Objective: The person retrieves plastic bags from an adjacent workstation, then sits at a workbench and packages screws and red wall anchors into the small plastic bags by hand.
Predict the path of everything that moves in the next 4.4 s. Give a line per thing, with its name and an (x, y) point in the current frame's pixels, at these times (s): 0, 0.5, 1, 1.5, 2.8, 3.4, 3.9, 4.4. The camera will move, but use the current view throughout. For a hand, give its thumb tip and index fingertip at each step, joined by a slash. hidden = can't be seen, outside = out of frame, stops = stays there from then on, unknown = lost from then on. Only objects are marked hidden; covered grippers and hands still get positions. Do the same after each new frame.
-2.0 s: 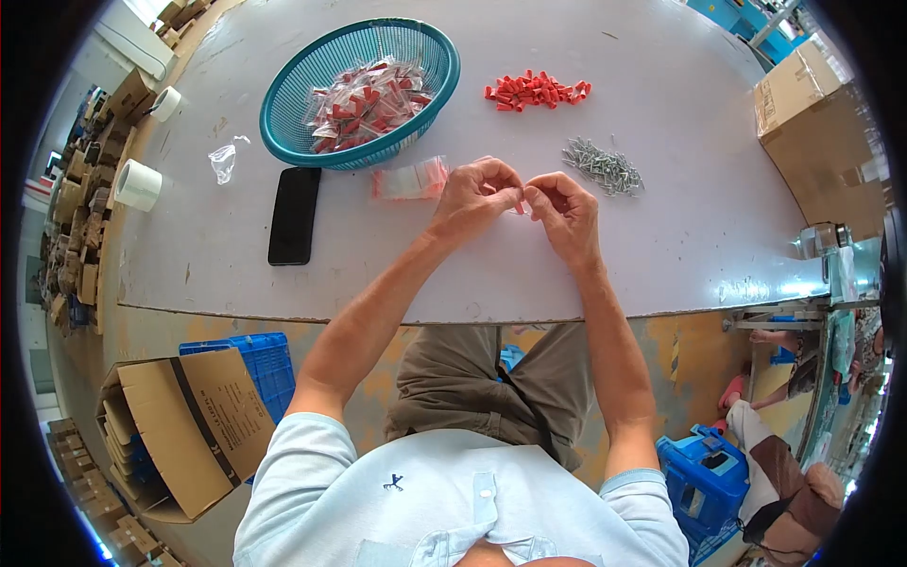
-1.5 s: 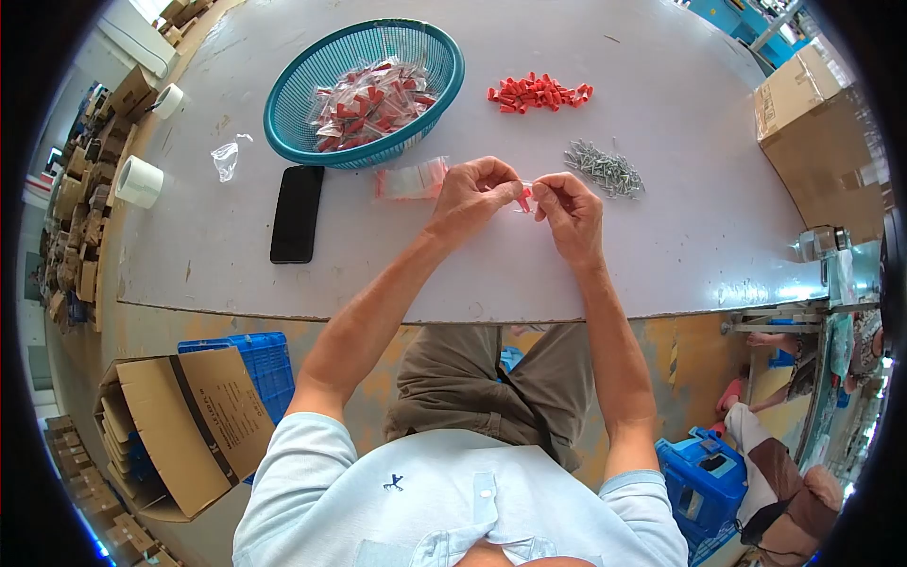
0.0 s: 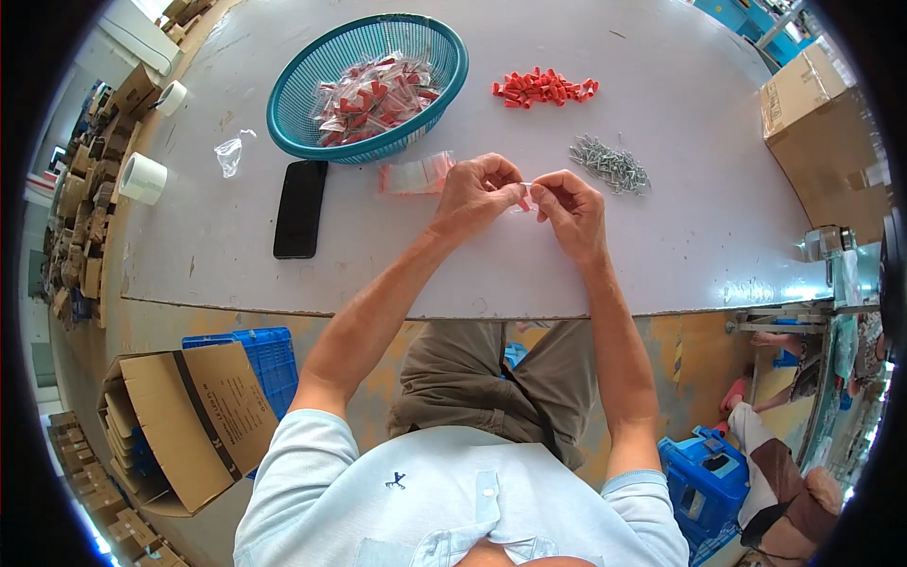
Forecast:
small clear zip bag with red anchor and screws: (524, 198) (524, 199) (554, 145) hidden hidden hidden hidden hidden
small clear zip bag: hidden hidden hidden hidden (534, 181) (551, 176) (554, 185) (540, 170)
left hand: (521, 189)/(519, 183) (520, 186)/(522, 182) (530, 208)/(518, 207) (482, 235)/(473, 233) (528, 196)/(529, 185) (548, 183)/(547, 182) (544, 187)/(544, 185) (541, 182)/(532, 186)
right hand: (534, 187)/(534, 187) (540, 183)/(540, 183) (575, 137)/(566, 129) (478, 149)/(480, 153) (553, 169)/(548, 174) (566, 167)/(561, 169) (562, 177)/(559, 178) (555, 182)/(559, 179)

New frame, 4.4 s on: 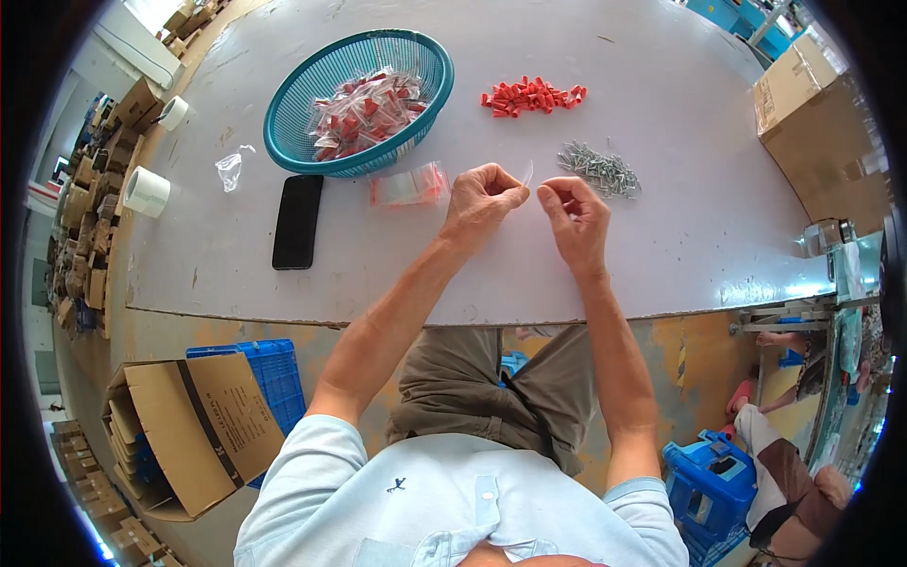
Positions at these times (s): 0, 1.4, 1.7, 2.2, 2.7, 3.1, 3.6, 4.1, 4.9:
small clear zip bag: (526, 177) (538, 191) (535, 195) (541, 189) (551, 193) (550, 192) (545, 189) (540, 195) (540, 197)
left hand: (526, 189)/(518, 193) (530, 186)/(524, 187) (530, 189)/(529, 189) stops
right hand: (540, 188)/(545, 186) (548, 202)/(549, 196) (543, 201)/(545, 197) (647, 213)/(649, 199) (624, 190)/(620, 177) (617, 187)/(617, 184) (617, 181)/(613, 182) (546, 193)/(545, 188) (575, 198)/(577, 184)

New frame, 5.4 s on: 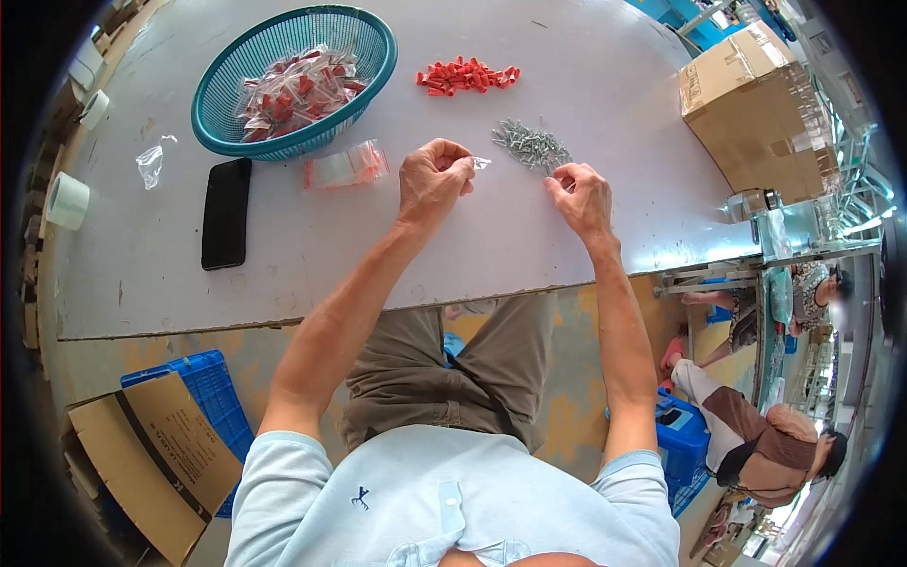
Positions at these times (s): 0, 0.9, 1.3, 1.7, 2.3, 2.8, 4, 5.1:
small clear zip bag: (479, 163) (490, 179) (474, 162) (473, 152) (468, 143) (470, 145) (460, 137) (470, 152)
red wall anchor: hidden hidden hidden hidden hidden hidden (507, 78) (471, 150)
left hand: (470, 160)/(470, 158) (478, 171)/(484, 170) (464, 159)/(465, 157) (459, 150)/(463, 150) (447, 140)/(451, 140) (451, 141)/(455, 138) (451, 134)/(451, 133) (462, 151)/(463, 150)
right hand: (553, 179)/(559, 175) (497, 167)/(503, 165) (517, 159)/(507, 162) (536, 177)/(533, 167) (508, 172)/(509, 173) (515, 161)/(515, 159) (516, 84)/(520, 83) (484, 144)/(491, 144)

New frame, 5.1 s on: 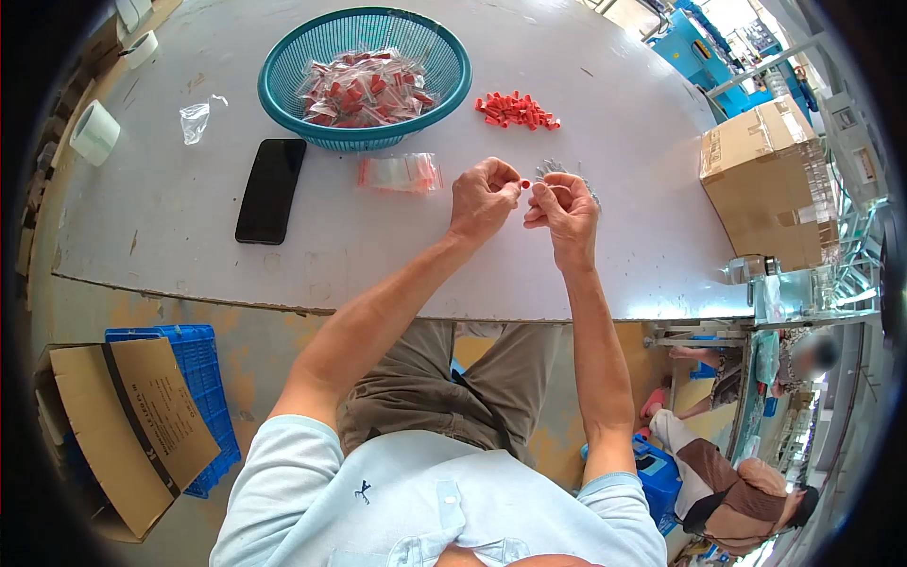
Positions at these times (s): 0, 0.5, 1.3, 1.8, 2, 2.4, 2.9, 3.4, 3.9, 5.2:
small clear zip bag: (523, 186) (531, 194) (530, 210) (537, 217) (535, 218) (539, 224) (540, 234) (545, 241) (553, 245) hidden
red wall anchor: (526, 184) (532, 193) (530, 210) (532, 223) (533, 220) (536, 229) (539, 235) (544, 244) (552, 247) hidden
left hand: (515, 183)/(516, 182) (520, 189)/(525, 186) (531, 194)/(530, 199) (538, 208)/(538, 207) (537, 207)/(536, 205) (537, 217)/(538, 214) (531, 219)/(535, 216) (539, 226)/(539, 221) (539, 231)/(543, 228) (417, 207)/(430, 184)
right hand: (540, 181)/(543, 182) (546, 178)/(544, 179) (541, 205)/(542, 196) (551, 210)/(547, 211) (554, 214)/(549, 213) (553, 220)/(547, 221) (556, 224)/(555, 224) (562, 236)/(558, 234) (566, 250)/(568, 245) (451, 185)/(454, 186)

